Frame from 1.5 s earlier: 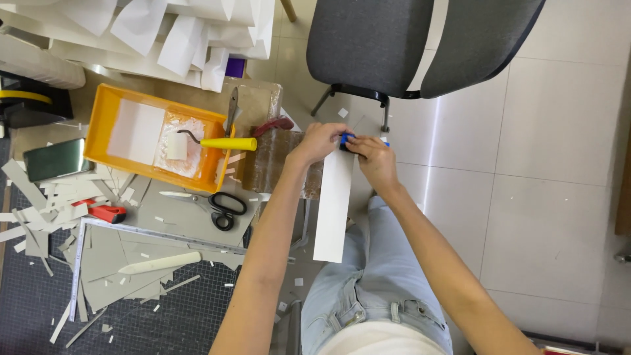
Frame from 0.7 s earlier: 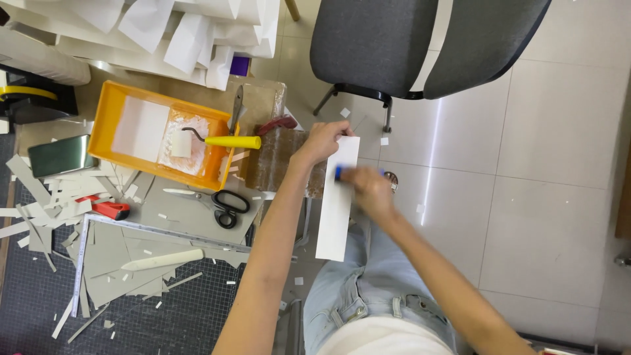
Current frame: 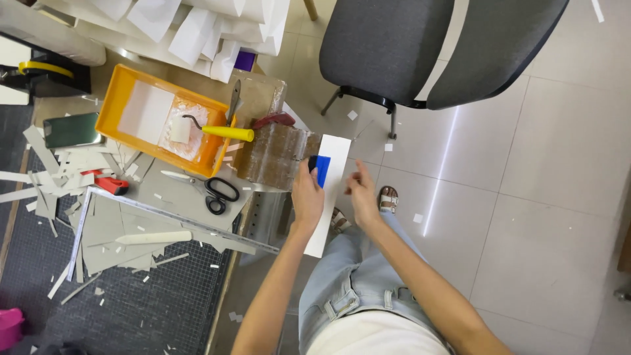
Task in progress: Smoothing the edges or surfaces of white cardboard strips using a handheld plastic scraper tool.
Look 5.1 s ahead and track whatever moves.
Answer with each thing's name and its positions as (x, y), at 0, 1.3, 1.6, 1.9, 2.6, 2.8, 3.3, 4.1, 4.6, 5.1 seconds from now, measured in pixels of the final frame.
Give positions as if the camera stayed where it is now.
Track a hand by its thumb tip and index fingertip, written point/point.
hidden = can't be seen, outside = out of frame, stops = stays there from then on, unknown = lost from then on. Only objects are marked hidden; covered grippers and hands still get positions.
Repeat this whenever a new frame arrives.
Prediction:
blue plastic scraper: (319, 170) (343, 132) (344, 140) (337, 154) (322, 167) (314, 192) (325, 151) (312, 207) (378, 174) (351, 201)
white cardboard box tray: (328, 195) (347, 176) (347, 176) (339, 187) (332, 194) (328, 195) (337, 181) (337, 151) stops
left hand: (316, 170)/(314, 163) (335, 144)/(343, 115) (340, 152)/(346, 122) (334, 160)/(328, 132) (325, 176)/(312, 153) (318, 199)/(306, 175) (329, 160)/(315, 137) (314, 217)/(301, 195) (375, 164)/(369, 142) (348, 157)/(351, 133)
right hand: (351, 178)/(356, 160) (336, 192)/(348, 164) (336, 193)/(348, 164) (337, 191)/(350, 162) (334, 191)/(348, 167) (334, 190)/(347, 167) (316, 246)/(330, 191) (329, 222)/(337, 166) (363, 181)/(351, 183) (343, 208)/(343, 202)

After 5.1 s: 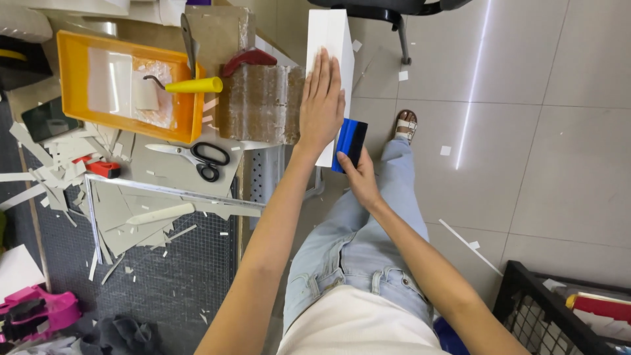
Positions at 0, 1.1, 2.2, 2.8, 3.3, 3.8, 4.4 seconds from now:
blue plastic scraper: (350, 144) (347, 138) (358, 12) outside (355, 16) (370, 26) (349, 172)
right hand: (342, 153)/(342, 146) (338, 145)/(340, 134) (348, 19)/(348, 19) outside (358, 5)/(349, 0) (370, 31)/(366, 26) (345, 177)/(359, 171)

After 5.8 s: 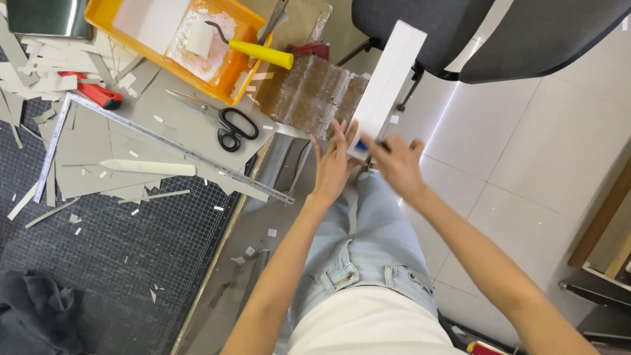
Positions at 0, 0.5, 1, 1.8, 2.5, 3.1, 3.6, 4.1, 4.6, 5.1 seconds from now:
blue plastic scraper: (367, 146) (370, 151) (371, 127) (356, 171) (395, 73) hidden hidden outside (291, 340) (280, 346)
white cardboard box tray: (386, 91) (386, 89) (387, 86) (365, 119) (353, 149) (372, 154) outside outside outside outside
left hand: (365, 163)/(342, 121) (368, 156)/(341, 116) (369, 159)/(340, 119) (354, 176)/(351, 180) (341, 207)/(336, 207) (368, 200)/(367, 192) outside outside outside outside
right hand: (372, 151)/(364, 138) (380, 145)/(374, 131) (375, 135)/(371, 118) (365, 167)/(355, 157) (400, 87)/(389, 77) unknown

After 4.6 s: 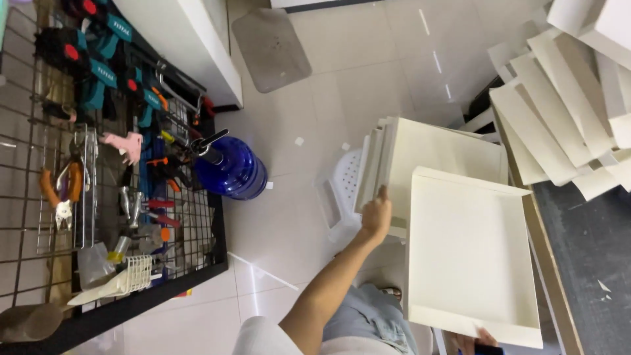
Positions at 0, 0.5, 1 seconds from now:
blue plastic scraper: (483, 350) (459, 303) (426, 260)
white cardboard box tray: (471, 256) (448, 208) (431, 176)
left hand: (381, 197)/(381, 186) (362, 203)/(362, 189) (361, 200)/(366, 187)
right hand: (483, 315)/(470, 331) (453, 274)/(447, 299) (425, 239)/(421, 249)

